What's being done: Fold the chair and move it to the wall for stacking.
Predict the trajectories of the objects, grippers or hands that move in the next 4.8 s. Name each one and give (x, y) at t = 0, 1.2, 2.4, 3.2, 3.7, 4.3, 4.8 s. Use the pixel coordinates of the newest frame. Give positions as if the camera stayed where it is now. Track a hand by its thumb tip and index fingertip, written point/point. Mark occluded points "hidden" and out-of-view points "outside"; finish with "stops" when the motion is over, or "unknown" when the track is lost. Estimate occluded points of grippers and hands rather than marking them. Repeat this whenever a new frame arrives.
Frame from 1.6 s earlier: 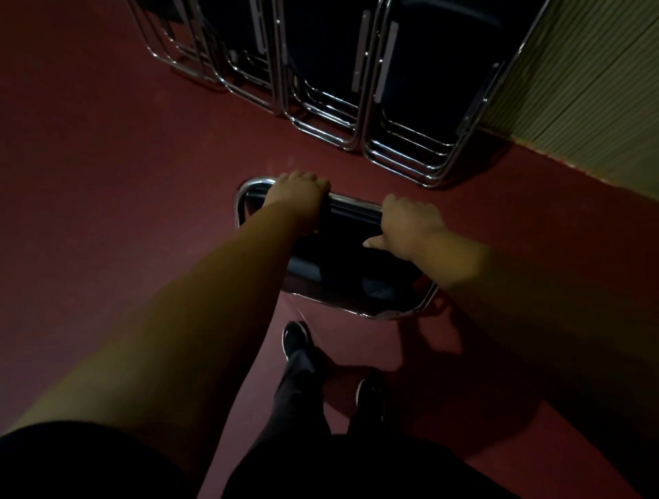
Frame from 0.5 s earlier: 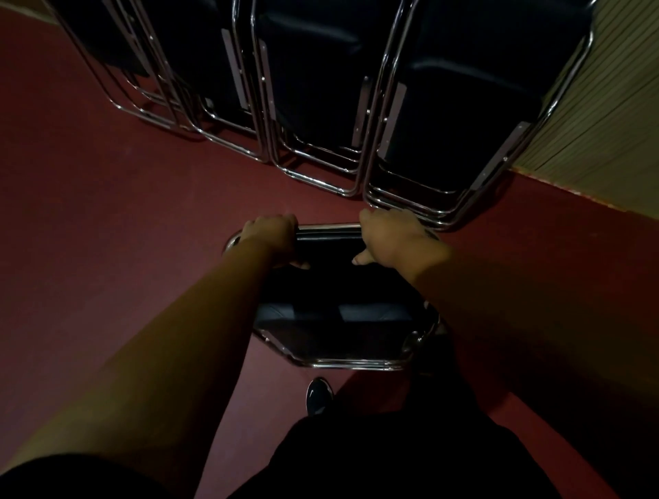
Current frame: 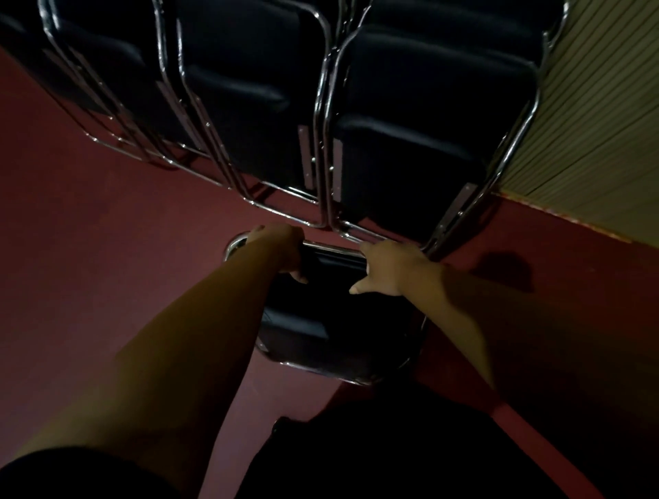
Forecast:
black folding chair with chrome frame: (335, 311) (400, 158) (400, 226) (400, 226) hidden hidden hidden
left hand: (308, 284)/(298, 248) (392, 122)/(391, 81) (281, 150)/(263, 152) outside outside outside outside
right hand: (349, 292)/(365, 260) (430, 130)/(464, 98) (290, 121)/(305, 123) outside outside outside outside

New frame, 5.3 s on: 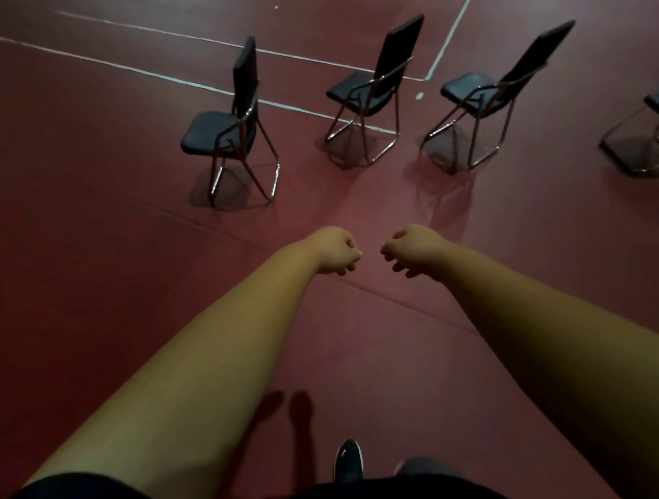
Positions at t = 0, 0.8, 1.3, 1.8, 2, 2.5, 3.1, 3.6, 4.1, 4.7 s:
black folding chair with chrome frame: (232, 129) (232, 129) (232, 129) (232, 129) (232, 129) (237, 135) (244, 134) (233, 136) (235, 152) (238, 151)
left hand: (358, 252)/(353, 264) (277, 113)/(277, 122) (236, 84)/(239, 90) (228, 49)/(229, 55) (232, 45)/(233, 49) (254, 51)/(243, 58) (251, 52)/(244, 56) (224, 45)/(223, 52) (213, 39)/(213, 50) (204, 37)/(209, 54)
right hand: (387, 248)/(387, 259) (310, 112)/(311, 122) (268, 78)/(270, 86) (253, 49)/(254, 56) (255, 47)/(254, 54) (248, 31)/(257, 50) (246, 32)/(252, 47) (221, 26)/(230, 42) (250, 87)/(251, 92) (239, 82)/(243, 86)

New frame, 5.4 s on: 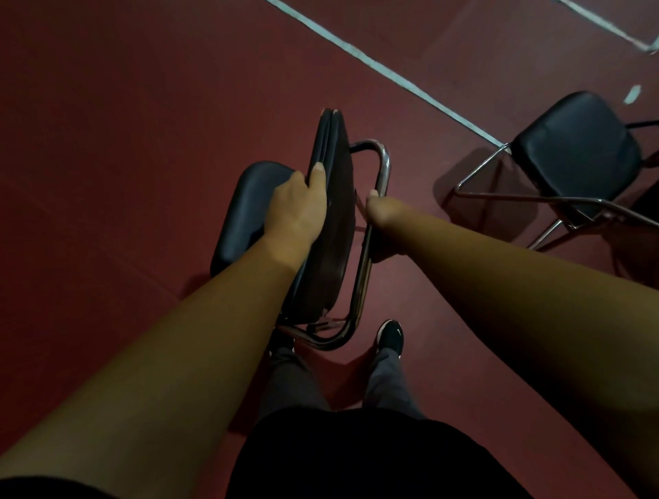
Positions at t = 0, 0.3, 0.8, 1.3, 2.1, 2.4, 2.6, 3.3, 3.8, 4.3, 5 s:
black folding chair with chrome frame: (314, 252) (301, 249) (284, 252) (294, 254) (412, 257) (437, 275) (463, 278) (480, 270) (502, 276) (519, 246) (528, 245)
left hand: (316, 162)/(312, 187) (310, 160)/(306, 183) (281, 164)/(291, 189) (286, 173)/(298, 194) (486, 227)/(462, 216) (502, 262)/(500, 222) (497, 255)/(496, 229) (446, 263)/(429, 211) (465, 261)/(456, 219) (526, 145)/(535, 114) (578, 201)/(609, 172)
right hand: (370, 199)/(369, 229) (345, 168)/(336, 208) (292, 121)/(298, 171) (285, 133)/(316, 166) (501, 160)/(464, 195) (557, 172)/(515, 213) (558, 178)/(530, 223) (593, 191)/(562, 231) (600, 182)/(577, 217) (570, 137)/(567, 161) (569, 279)/(609, 270)

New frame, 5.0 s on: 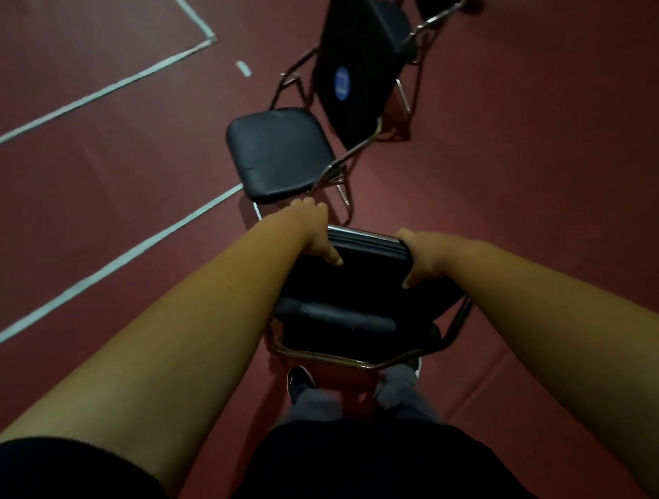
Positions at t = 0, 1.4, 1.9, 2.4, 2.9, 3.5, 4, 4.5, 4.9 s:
black folding chair with chrome frame: (360, 298) outside outside outside outside outside outside outside outside
left hand: (339, 265)/(320, 216) outside outside outside outside outside outside outside outside
right hand: (401, 293)/(399, 249) outside outside outside outside outside outside outside outside

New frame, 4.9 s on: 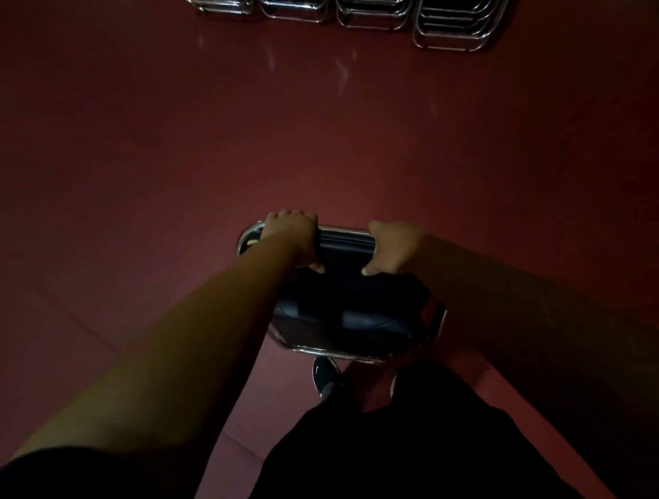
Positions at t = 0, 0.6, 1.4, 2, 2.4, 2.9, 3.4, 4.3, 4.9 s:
black folding chair with chrome frame: (345, 298) (340, 256) (374, 140) (352, 131) (352, 100) (382, 24) (379, 22) (366, 10) outside
left hand: (325, 273)/(308, 226) (341, 166)/(320, 143) (388, 8)/outside outside outside outside outside outside outside
right hand: (364, 273)/(374, 236) (372, 167)/(369, 143) (419, 11)/outside outside outside outside outside outside outside

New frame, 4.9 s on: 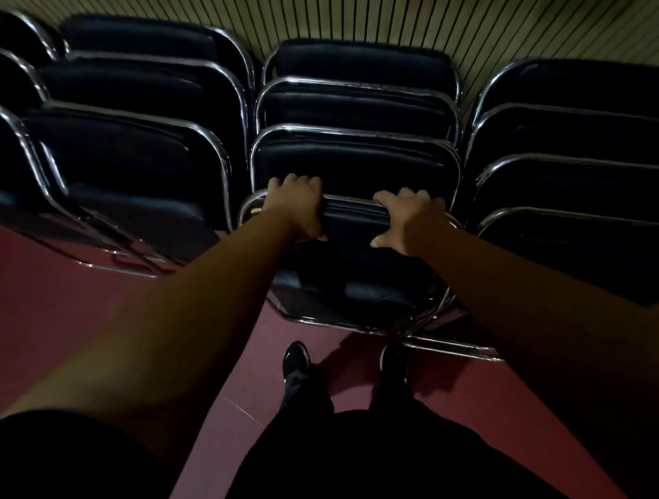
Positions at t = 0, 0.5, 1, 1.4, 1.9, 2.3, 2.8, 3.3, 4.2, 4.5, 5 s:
left hand: (327, 241)/(311, 196) (326, 230)/(311, 193) (328, 236)/(309, 193) (292, 247)/(271, 220) (207, 447)/(211, 449) outside outside outside unknown
right hand: (368, 244)/(375, 199) (369, 238)/(376, 194) (371, 243)/(380, 200) (316, 214)/(330, 208) (204, 409)/(233, 399) outside outside unknown

